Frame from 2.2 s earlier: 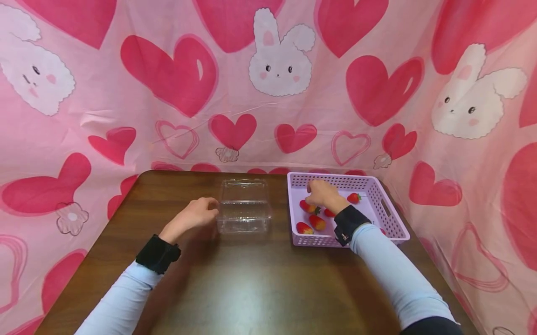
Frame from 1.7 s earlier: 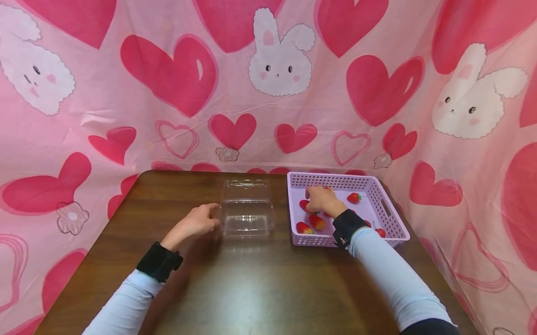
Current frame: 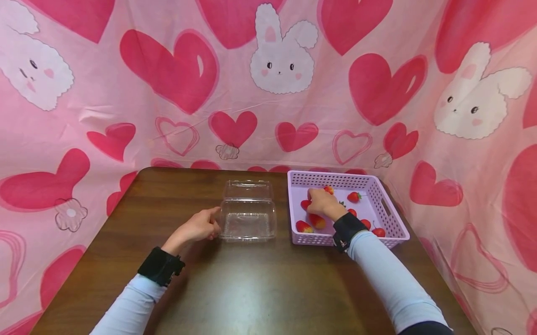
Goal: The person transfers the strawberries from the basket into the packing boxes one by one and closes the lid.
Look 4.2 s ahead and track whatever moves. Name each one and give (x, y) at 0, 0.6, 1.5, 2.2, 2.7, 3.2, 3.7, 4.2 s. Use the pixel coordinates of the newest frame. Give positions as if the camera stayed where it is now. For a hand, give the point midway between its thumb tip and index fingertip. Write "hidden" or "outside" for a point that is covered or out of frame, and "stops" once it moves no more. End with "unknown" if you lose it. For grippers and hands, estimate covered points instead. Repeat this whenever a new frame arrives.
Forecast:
red and yellow strawberry: (307, 205) (306, 200) (307, 193) (296, 190) (286, 191) (272, 194) (261, 200) (253, 207)
right hand: (306, 207) (305, 204) (307, 196) (297, 191) (287, 192) (274, 194) (263, 201) (253, 210)

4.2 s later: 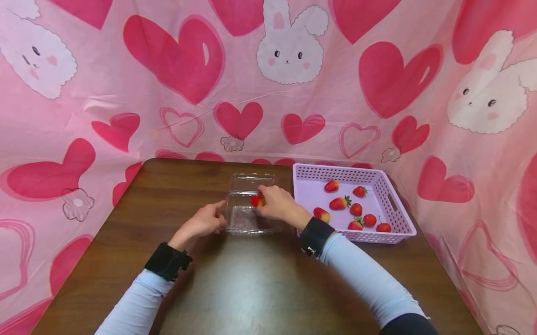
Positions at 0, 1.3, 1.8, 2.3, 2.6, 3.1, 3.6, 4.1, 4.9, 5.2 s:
red and yellow strawberry: (258, 201) (248, 210) (247, 211) (244, 212) stops
right hand: (258, 204) (248, 213) (248, 215) (245, 213) (244, 213) (242, 212) (243, 210) (247, 207) (276, 190) (288, 188)

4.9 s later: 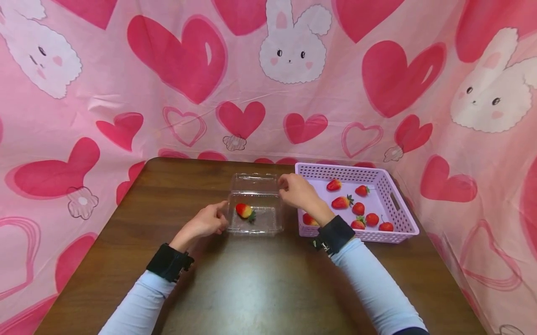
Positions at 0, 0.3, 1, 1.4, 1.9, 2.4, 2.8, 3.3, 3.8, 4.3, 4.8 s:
red and yellow strawberry: (323, 215) (323, 215) (323, 215) (323, 215) (321, 214) (321, 214) (320, 213) (319, 209) (316, 203) (312, 198) (307, 193)
right hand: (279, 189) (290, 188) (312, 202) (319, 211) (321, 215) (321, 216) (319, 215) (318, 212) (315, 207) (311, 202) (305, 196)

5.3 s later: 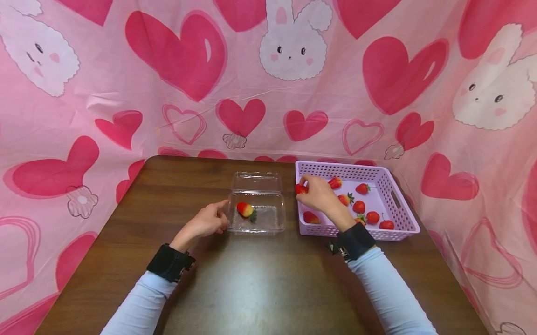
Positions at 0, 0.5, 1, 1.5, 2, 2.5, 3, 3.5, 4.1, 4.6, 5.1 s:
red and yellow strawberry: (302, 190) (296, 191) (287, 193) (281, 197) (274, 201) (267, 205) (264, 209) (263, 211) (263, 212) (260, 211) (258, 210)
right hand: (299, 191) (293, 193) (284, 196) (278, 201) (271, 205) (265, 210) (261, 213) stops

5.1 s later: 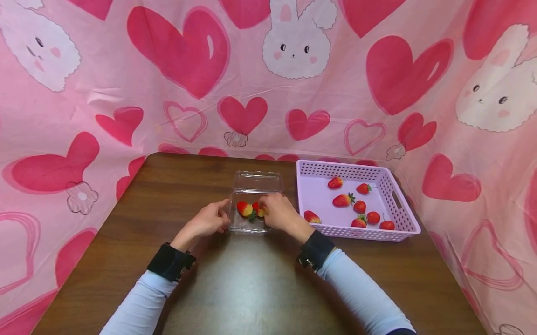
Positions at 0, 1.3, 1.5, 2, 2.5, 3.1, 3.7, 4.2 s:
right hand: (260, 213) (294, 195) (301, 197) (310, 206) (311, 214) (311, 218) (311, 217) (311, 213)

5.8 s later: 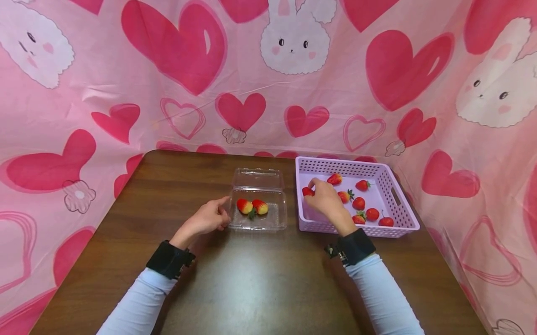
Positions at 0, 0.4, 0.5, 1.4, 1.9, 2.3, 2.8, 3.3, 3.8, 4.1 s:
red and yellow strawberry: (309, 193) (308, 190) (308, 190) (298, 188) (291, 190) (287, 192) (282, 193) (277, 196) (273, 199) (272, 200)
right hand: (310, 195) (308, 192) (307, 192) (296, 189) (290, 192) (286, 193) (281, 195) (275, 198) (272, 201) (270, 203)

